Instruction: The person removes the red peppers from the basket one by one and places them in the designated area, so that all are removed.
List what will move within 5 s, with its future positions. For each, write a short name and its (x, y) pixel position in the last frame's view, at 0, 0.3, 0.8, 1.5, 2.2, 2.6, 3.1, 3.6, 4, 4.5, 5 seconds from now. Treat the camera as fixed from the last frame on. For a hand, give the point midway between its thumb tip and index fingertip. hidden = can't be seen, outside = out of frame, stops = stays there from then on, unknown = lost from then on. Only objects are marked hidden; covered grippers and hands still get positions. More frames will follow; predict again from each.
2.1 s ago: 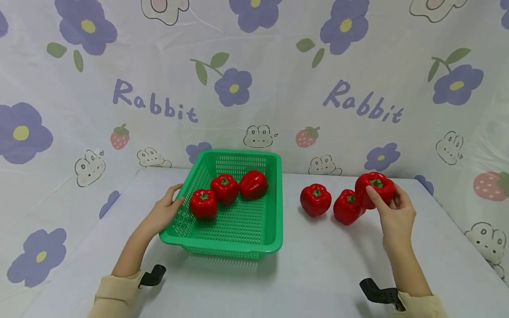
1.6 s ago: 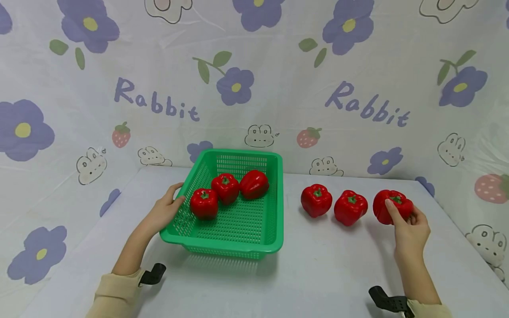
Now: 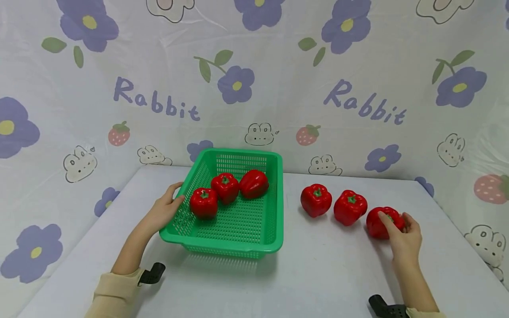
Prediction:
right hand: (387, 206) (392, 201) (384, 191) (359, 179) (325, 170) (305, 167) unknown

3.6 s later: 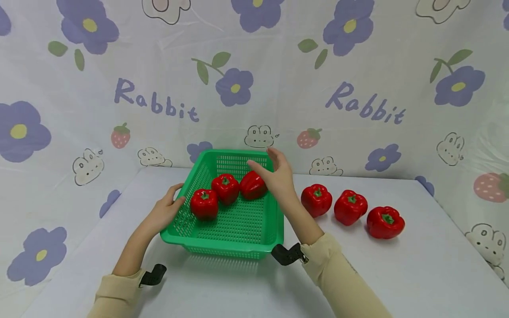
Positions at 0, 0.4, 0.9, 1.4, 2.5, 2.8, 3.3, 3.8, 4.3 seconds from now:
right hand: (264, 155) (256, 151) (232, 159) (218, 172) (215, 189) (214, 189) (216, 190) stops

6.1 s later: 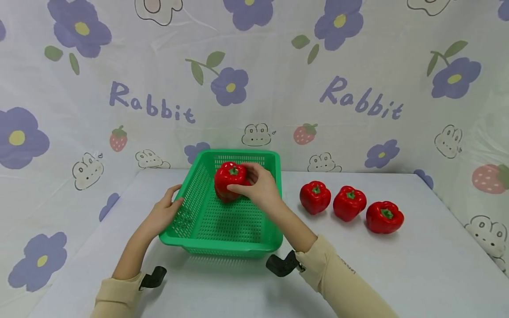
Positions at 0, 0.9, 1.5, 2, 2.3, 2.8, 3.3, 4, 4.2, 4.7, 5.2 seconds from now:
red bell pepper: (231, 180) (289, 182) (305, 203) (310, 219) stops
right hand: (242, 173) (296, 176) (312, 195) (315, 208) (317, 211) (317, 212) (317, 212) (316, 204) (313, 199) (297, 186) (279, 173)

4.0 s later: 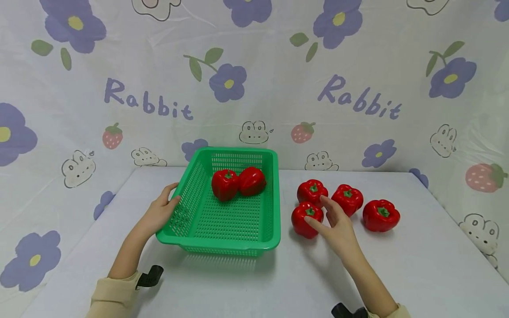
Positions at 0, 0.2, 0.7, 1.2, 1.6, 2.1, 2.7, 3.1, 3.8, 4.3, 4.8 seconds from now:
right hand: (313, 202) (311, 197) (295, 184) (276, 171) (263, 163) (253, 156) (240, 152) (235, 160) (236, 166) (233, 171) (233, 172)

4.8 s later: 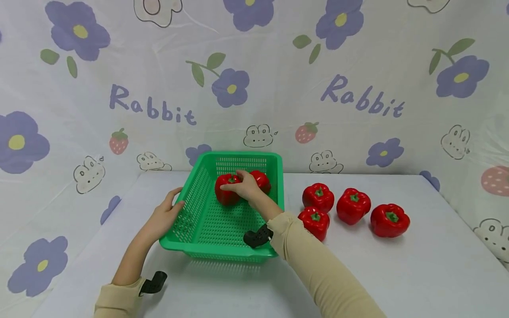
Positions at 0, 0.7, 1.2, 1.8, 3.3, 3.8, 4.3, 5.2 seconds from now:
red bell pepper: (228, 190) (223, 195) (221, 190) (217, 183) (279, 187) (318, 195) (345, 210) (351, 235)
right hand: (236, 176) (233, 182) (232, 178) (230, 172) (292, 176) (330, 183) (354, 199) (354, 220)

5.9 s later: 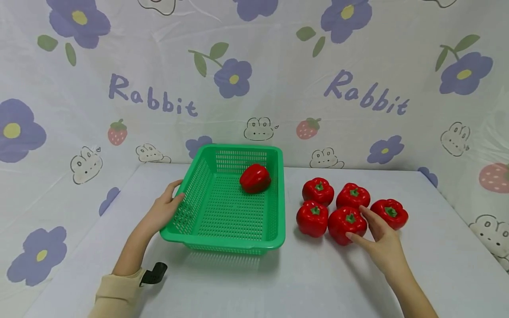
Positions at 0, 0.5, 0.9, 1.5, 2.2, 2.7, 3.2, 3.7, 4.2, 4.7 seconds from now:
right hand: (350, 212) (350, 208) (352, 198) (336, 185) (307, 169) (282, 156) (269, 148) (260, 147) (259, 152) (260, 157)

